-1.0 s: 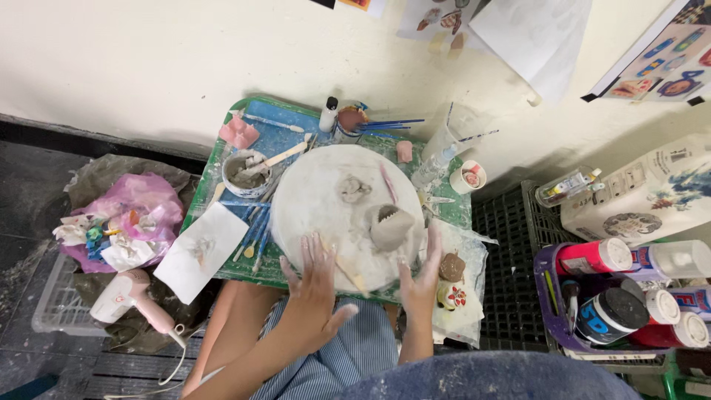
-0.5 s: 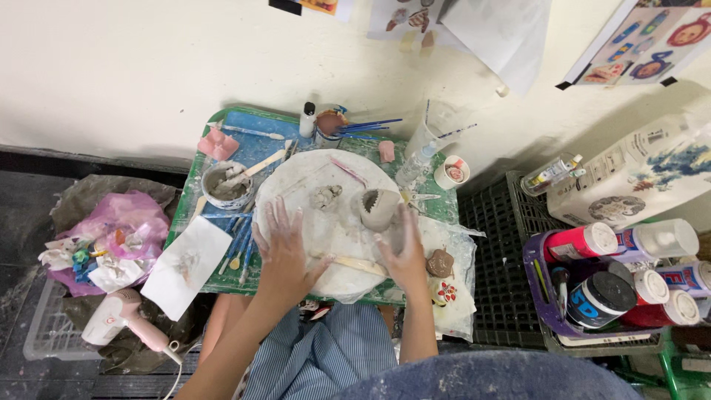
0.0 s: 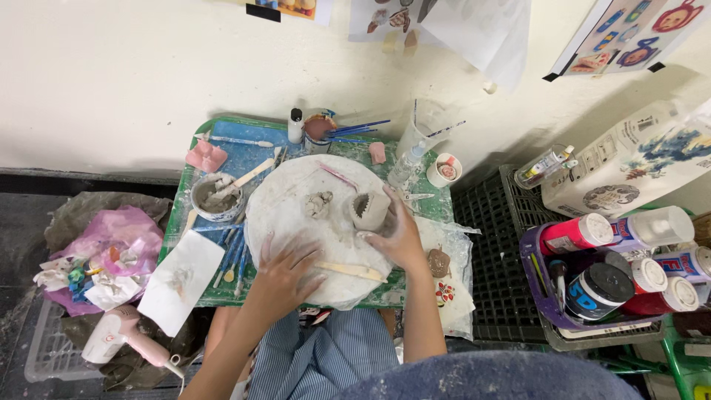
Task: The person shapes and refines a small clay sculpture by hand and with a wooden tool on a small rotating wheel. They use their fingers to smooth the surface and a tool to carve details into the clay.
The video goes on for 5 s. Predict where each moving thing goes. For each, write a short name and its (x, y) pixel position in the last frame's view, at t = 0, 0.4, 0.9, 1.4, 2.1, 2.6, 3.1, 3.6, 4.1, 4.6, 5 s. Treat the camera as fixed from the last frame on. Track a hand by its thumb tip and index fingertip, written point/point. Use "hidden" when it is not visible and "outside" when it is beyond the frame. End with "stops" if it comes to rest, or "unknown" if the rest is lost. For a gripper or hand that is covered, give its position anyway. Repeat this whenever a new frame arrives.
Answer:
toothed gray clay sculpture: (370, 211) (380, 212) (370, 213) (371, 216) (370, 219) (374, 219) (376, 222) (373, 220) (370, 226) stops
left hand: (321, 278)/(319, 251) (312, 265)/(305, 236) (345, 274)/(338, 239) (364, 268)/(347, 228) (364, 275)/(347, 227) (366, 273)/(347, 224) (365, 277)/(347, 227) (362, 278)/(345, 228) (348, 281)/(340, 234) (346, 282)/(343, 228) (352, 286)/(340, 235)
right hand: (360, 237)/(383, 189) (365, 235)/(381, 202) (362, 242)/(385, 195) (361, 249)/(396, 214) (363, 250)/(385, 214) (375, 251)/(402, 205) (377, 251)/(420, 202) (364, 247)/(405, 199) (385, 250)/(397, 193) (386, 253)/(392, 204) (366, 257)/(402, 206)

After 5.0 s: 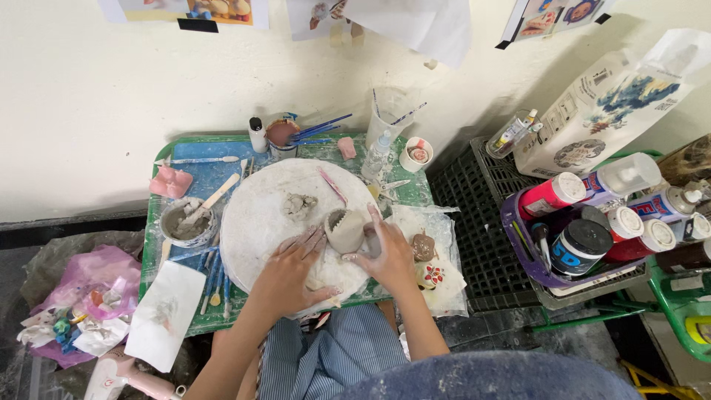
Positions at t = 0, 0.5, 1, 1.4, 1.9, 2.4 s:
toothed gray clay sculpture: (344, 231) (344, 239) (333, 248) (302, 259) (287, 260) (270, 250)
thin pink sculpting tool: (334, 187) (334, 187) (334, 187) (338, 231) (339, 248) (308, 251)
left hand: (336, 291)/(317, 242) (326, 296)/(318, 239) (287, 263)/(280, 225) (269, 296)/(255, 266) (299, 294)/(245, 251) (282, 281)/(235, 235)
right hand: (346, 259)/(373, 203) (366, 264)/(362, 201) (355, 268)/(347, 216) (361, 250)/(366, 230) (363, 256)/(362, 237) (336, 260)/(342, 234)

